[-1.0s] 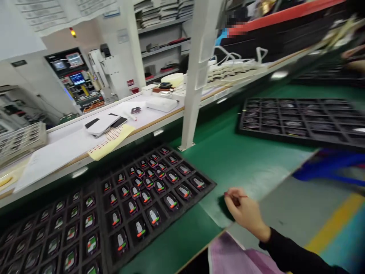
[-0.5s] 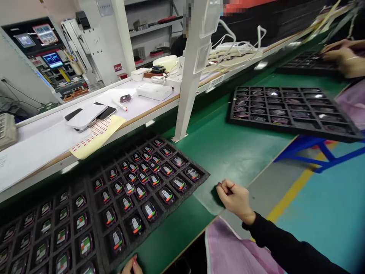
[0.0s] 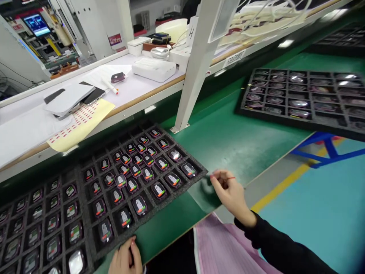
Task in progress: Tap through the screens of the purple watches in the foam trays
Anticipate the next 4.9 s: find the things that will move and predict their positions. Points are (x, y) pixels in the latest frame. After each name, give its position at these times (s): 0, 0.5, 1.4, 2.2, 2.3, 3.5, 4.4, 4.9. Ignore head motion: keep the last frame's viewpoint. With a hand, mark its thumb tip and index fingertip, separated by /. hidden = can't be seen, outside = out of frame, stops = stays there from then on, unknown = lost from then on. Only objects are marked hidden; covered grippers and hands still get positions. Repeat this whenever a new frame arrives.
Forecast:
right hand: (212, 175)/(215, 177) (194, 168)/(194, 155) (198, 172)/(195, 160) (195, 177)/(190, 168) (194, 182)/(186, 175) (175, 201)/(159, 198) (144, 229)/(125, 227) (138, 237)/(120, 235)

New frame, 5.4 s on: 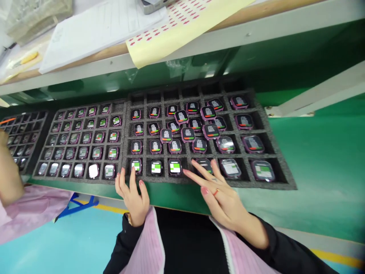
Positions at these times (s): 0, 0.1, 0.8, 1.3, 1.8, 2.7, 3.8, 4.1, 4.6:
left hand: (138, 181)/(133, 169) (139, 181)/(133, 168) (139, 179)/(133, 166) (139, 177)/(130, 164) (140, 177)/(125, 165) (138, 170)/(130, 158) (138, 163)/(132, 152) (149, 173)/(148, 163) (178, 185)/(188, 180)
right hand: (201, 187)/(185, 173) (218, 189)/(204, 173) (232, 186)/(220, 192) (232, 170)/(216, 156) (218, 160)/(204, 146) (183, 162)/(171, 155) (195, 161)/(186, 148) (240, 164)/(222, 153) (270, 159)/(257, 138)

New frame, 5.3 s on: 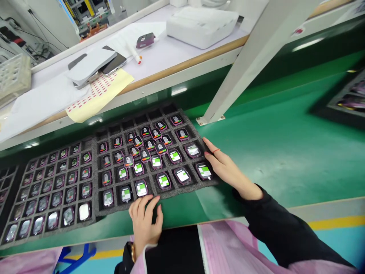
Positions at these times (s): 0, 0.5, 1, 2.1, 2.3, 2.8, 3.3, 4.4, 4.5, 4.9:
dark gray foam tray of watches: (149, 156) (154, 169) (158, 173) (157, 175) (158, 175) (156, 175) (155, 177) (156, 175) stops
purple smartwatch: (137, 142) (137, 142) (137, 142) (137, 142) (137, 142) (141, 159) (145, 159) (132, 139) stops
left hand: (154, 204)/(157, 197) (155, 219)/(164, 226) (133, 211)/(138, 203) (90, 224)/(92, 211) (91, 230)/(94, 216) (93, 231)/(96, 219) (94, 231)/(96, 220) (95, 228)/(93, 219) (96, 227)/(93, 220) (97, 225)/(95, 218)
right hand: (205, 151)/(203, 137) (214, 166)/(209, 150) (218, 168)/(213, 147) (153, 173)/(141, 163) (149, 169)/(140, 162) (140, 161)/(127, 148) (144, 166)/(132, 154) (137, 142)/(128, 130) (147, 144)/(135, 135) (172, 161)/(155, 152)

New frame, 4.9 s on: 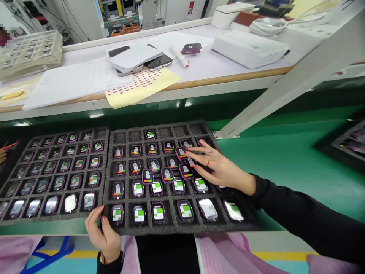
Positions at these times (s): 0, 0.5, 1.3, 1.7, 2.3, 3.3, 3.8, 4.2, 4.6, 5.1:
purple smartwatch: (181, 153) (181, 152) (180, 149) (167, 132) stops
right hand: (195, 164)/(184, 151) (182, 159)/(173, 141) (179, 154)/(171, 138) (165, 135)/(160, 123) (162, 188)/(148, 178) (149, 179)/(140, 162) (171, 182)/(160, 163) (180, 175)/(172, 155) (191, 179)/(183, 158) (179, 185)/(167, 171)

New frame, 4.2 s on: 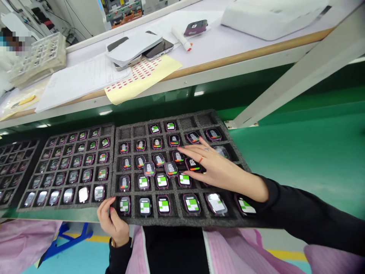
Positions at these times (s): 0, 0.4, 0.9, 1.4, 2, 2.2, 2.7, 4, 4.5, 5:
dark gray foam tray of watches: (175, 169) (177, 168) (177, 167) (177, 168) (177, 167) (177, 166) (179, 165) (177, 167) (171, 170) (163, 174)
purple smartwatch: (171, 168) (171, 168) (171, 169) (174, 159) (186, 122) stops
right hand: (185, 169)/(176, 149) (196, 173)/(187, 151) (184, 179)/(171, 165) (174, 165)/(165, 150) (191, 125)/(187, 109) (198, 128)/(193, 113) (234, 151)/(229, 137) (199, 168)/(184, 155) (176, 167)/(163, 164) (154, 169)/(146, 167)

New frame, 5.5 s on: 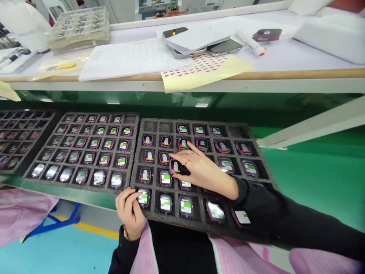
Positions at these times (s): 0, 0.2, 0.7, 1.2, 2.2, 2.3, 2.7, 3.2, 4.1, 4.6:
dark gray foam tray of watches: (198, 172) (198, 172) (199, 172) (198, 173) (198, 175) (198, 175) (200, 176) (201, 173) (204, 173) (208, 172)
left hand: (132, 199)/(140, 194) (132, 198)/(141, 194) (133, 199)/(140, 194) (133, 199)/(140, 194) (145, 192)/(146, 179) (143, 193)/(142, 178) (135, 197)/(137, 186) (134, 198)/(139, 189) stops
right hand: (175, 172)/(170, 154) (177, 172)/(171, 153) (170, 172)/(164, 149) (165, 169)/(152, 151) (168, 159)/(152, 140) (167, 155)/(153, 135) (157, 152)/(144, 132) (181, 149)/(168, 132) (191, 149)/(177, 131) (202, 154)/(187, 136)

